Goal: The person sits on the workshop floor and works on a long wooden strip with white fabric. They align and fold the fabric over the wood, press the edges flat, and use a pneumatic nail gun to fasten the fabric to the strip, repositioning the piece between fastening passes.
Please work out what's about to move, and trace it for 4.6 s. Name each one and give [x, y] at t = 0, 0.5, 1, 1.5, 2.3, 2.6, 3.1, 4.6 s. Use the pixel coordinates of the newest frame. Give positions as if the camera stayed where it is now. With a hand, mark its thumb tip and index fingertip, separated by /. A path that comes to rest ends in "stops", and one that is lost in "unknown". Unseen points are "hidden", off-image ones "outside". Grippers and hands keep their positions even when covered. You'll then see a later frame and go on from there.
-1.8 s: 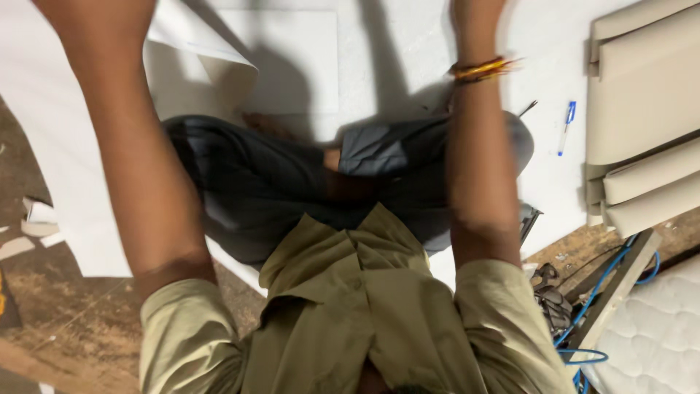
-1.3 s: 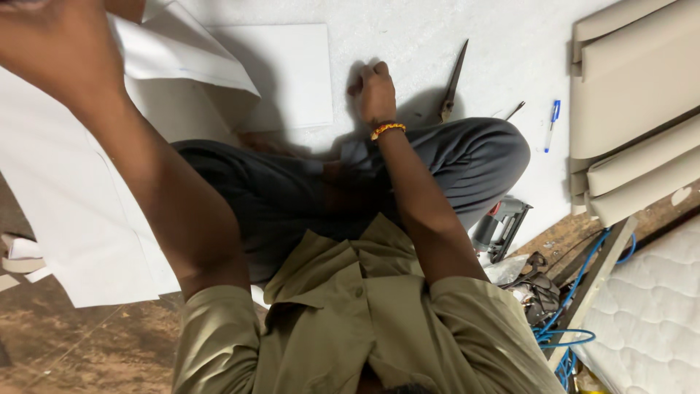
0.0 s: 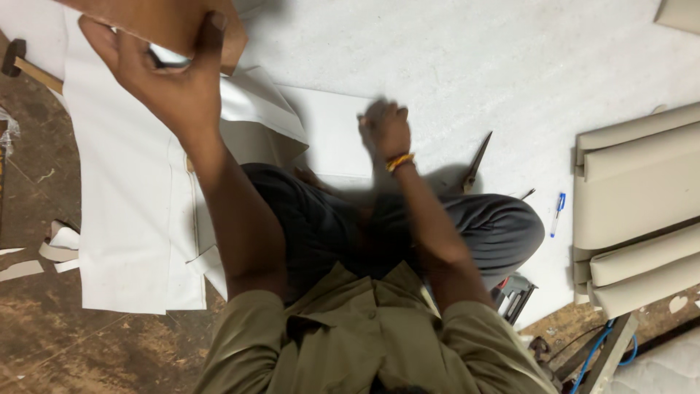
long wooden strip with teal foam: [164, 22] [130, 48] [155, 45] [47, 109] [79, 96] [76, 102] [123, 100] [353, 101]
long white and beige fabric piece: [290, 123] [286, 111] [381, 84] [363, 83] [389, 70] [374, 84] [358, 104] [365, 127]
left hand: [217, 22]/[162, 0] [111, 61]/[35, 40] [124, 62]/[81, 39] outside [118, 133]/[79, 105] [126, 185]/[98, 168] [154, 176]/[127, 155] [242, 139]/[235, 144]
right hand: [363, 114]/[386, 100] [426, 69]/[433, 67] [480, 61]/[493, 53] [433, 89]/[431, 83] [338, 24]/[335, 22] [286, 52]/[298, 42] [293, 132]/[296, 130] unknown

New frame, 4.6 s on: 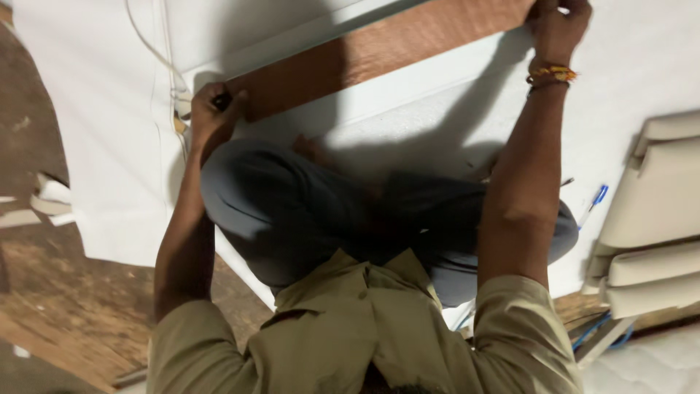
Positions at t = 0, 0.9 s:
long wooden strip with teal foam: [377, 53] [408, 54]
left hand: [242, 93]/[234, 98] [222, 103]/[210, 94]

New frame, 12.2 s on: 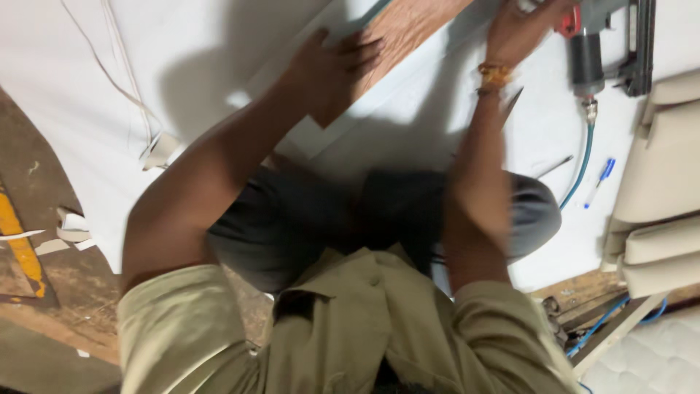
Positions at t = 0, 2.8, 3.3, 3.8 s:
long wooden strip with teal foam: [394, 33] [388, 62] hidden hidden
long white and beige fabric piece: [407, 71] [360, 96] [365, 89] [348, 101]
left hand: [324, 119]/[376, 56] [369, 64]/[378, 46] unknown

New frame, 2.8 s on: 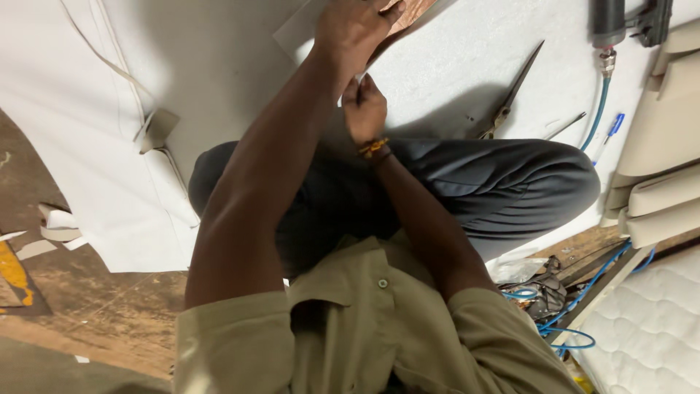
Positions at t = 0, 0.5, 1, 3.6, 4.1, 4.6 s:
long wooden strip with teal foam: [407, 15] hidden hidden hidden [423, 2] hidden
long white and beige fabric piece: [377, 55] [385, 46] [368, 59] [382, 48] [407, 35] hidden
grey and red pneumatic nail gun: [623, 20] [623, 20] [623, 20] [623, 20] outside [524, 40]
right hand: [349, 74]/[349, 73] [341, 70]/[347, 74] [381, 58]/[392, 17] [416, 40]/[406, 39] [576, 22]/outside [539, 68]/[544, 57]

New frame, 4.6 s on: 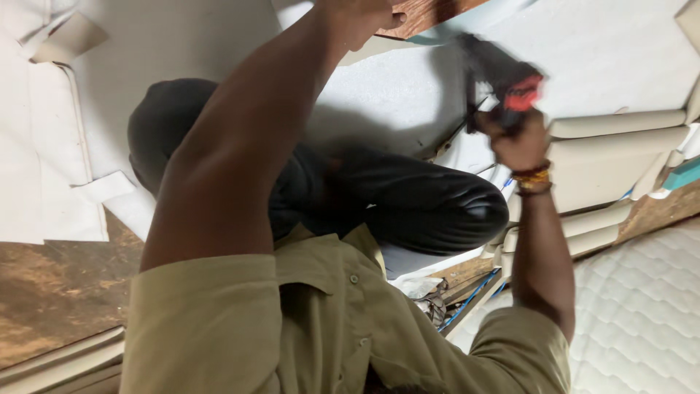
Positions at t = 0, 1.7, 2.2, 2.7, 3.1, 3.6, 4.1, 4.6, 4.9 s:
long wooden strip with teal foam: hidden outside [438, 10] [436, 19] [434, 27] outside stops
long white and beige fabric piece: hidden [459, 30] [438, 33] [430, 38] [425, 38] [480, 26] [516, 15] [526, 12] [506, 16]
grey and red pneumatic nail gun: [503, 85] [502, 83] [502, 83] [502, 83] [502, 83] [502, 83] [505, 69] [419, 36] [380, 39]
right hand: [489, 115]/[494, 108] [375, 47]/[366, 20] [351, 33]/outside [356, 41]/[348, 15] [355, 40]/[358, 20] [431, 41]/[429, 32] [474, 97]/[496, 93] [427, 76]/[426, 40] [396, 77]/[392, 52]

